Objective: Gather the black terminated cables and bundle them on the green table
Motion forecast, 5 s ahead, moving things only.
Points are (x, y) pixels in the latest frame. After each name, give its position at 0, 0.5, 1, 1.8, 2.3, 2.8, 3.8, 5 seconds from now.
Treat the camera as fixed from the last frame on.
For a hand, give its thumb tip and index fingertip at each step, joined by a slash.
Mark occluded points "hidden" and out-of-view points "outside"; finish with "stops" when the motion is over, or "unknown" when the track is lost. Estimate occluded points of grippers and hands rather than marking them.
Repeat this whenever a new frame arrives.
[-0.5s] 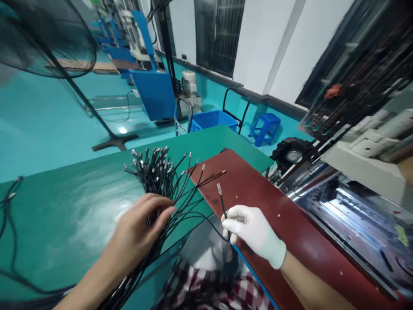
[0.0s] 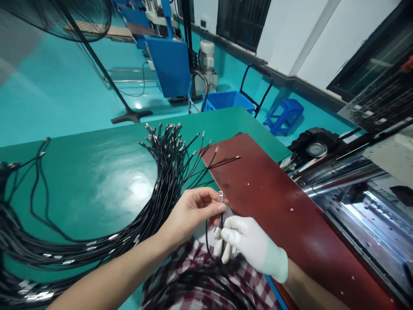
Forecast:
black cable with metal terminal: (221, 220) (220, 220) (219, 222) (216, 220) (218, 217) (224, 210) (262, 193) (255, 192)
pair of black terminated cables: hidden hidden hidden hidden (197, 157) (201, 150) (236, 206) (216, 210)
left hand: (229, 207)/(223, 206) (227, 206)/(221, 208) (223, 207)/(230, 204) (219, 203)/(226, 208) (206, 174)/(201, 164) (205, 155)/(203, 160) (234, 213)/(229, 226) (165, 166)/(160, 156)
right hand: (219, 231)/(217, 241) (215, 235)/(215, 243) (214, 242)/(210, 236) (213, 241)/(214, 238) (216, 233)/(218, 233) (217, 222)/(222, 225) (246, 194)/(240, 190) (244, 193)/(236, 198)

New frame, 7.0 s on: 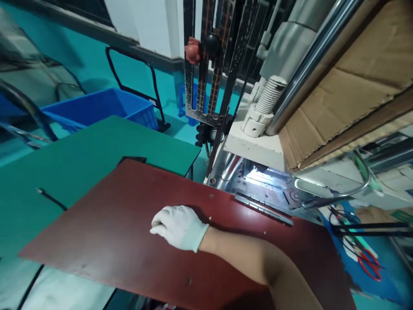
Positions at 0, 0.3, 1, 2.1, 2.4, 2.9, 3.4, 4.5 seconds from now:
right hand: (146, 232)/(154, 228) (154, 255)/(150, 257) outside unknown

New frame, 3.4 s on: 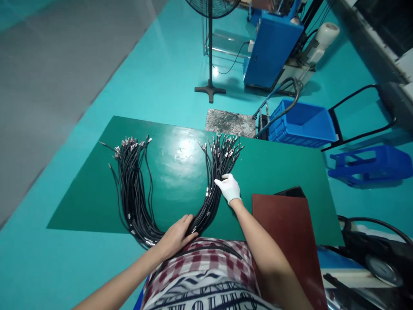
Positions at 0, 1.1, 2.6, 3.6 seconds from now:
bundle of black terminated cables: (199, 224) (194, 227) (192, 225) (185, 227)
left hand: (196, 233)/(195, 225) (193, 232)/(194, 224) (192, 234)/(191, 225) (174, 239)/(182, 230)
right hand: (215, 180)/(221, 177) (217, 168)/(218, 168) (220, 159)/(223, 161) (227, 146)/(229, 145)

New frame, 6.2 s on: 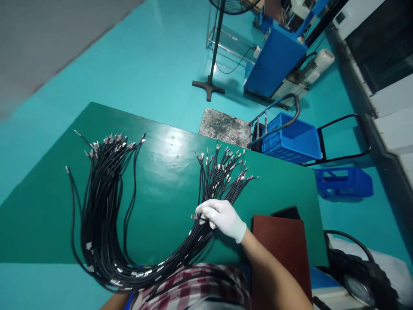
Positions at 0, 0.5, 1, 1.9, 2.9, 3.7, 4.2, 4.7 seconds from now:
right hand: (202, 208)/(196, 211) (235, 159)/(236, 163) (240, 160)/(242, 161) (189, 234)/(197, 233) (190, 235)/(193, 235) (195, 223)/(195, 225) (243, 158)/(245, 160) (225, 166)/(222, 167)

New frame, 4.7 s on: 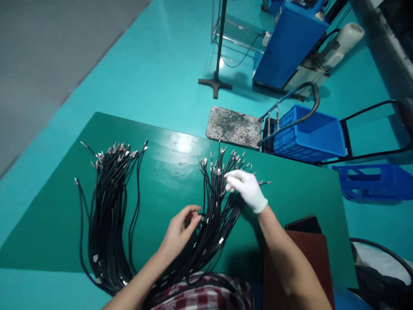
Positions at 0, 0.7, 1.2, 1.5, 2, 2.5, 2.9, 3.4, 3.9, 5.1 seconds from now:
bundle of black terminated cables: (181, 267) (181, 267) (155, 289) outside outside outside outside outside outside outside
left hand: (200, 216)/(200, 211) (115, 208)/(66, 209) (101, 214)/(101, 206) (55, 266)/(53, 238) unknown
right hand: (228, 177)/(225, 177) (222, 178)/(232, 163) (154, 217)/(159, 201) outside/(11, 224) outside unknown

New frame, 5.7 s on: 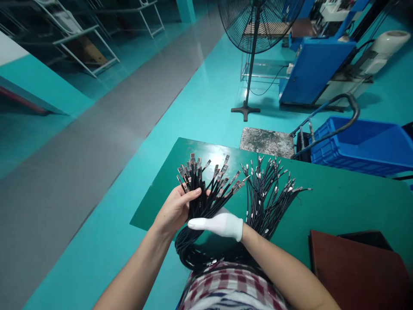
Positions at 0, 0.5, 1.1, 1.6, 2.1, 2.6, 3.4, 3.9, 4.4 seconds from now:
bundle of black terminated cables: (192, 257) (215, 261) (243, 259) (261, 260) (264, 265) (264, 268) (263, 263) (265, 260) (266, 260)
left hand: (206, 191)/(208, 190) (201, 181)/(193, 171) (277, 229)/(269, 226) (278, 248)/(273, 239) (276, 252)/(277, 246) (275, 250)/(274, 245) stops
right hand: (188, 224)/(184, 213) (245, 224)/(243, 217) (268, 209)/(261, 207) (300, 210)/(293, 206) (298, 213)/(296, 216) (303, 219)/(301, 212) (312, 219)/(304, 208) (316, 220)/(307, 209) (334, 223)/(325, 223)

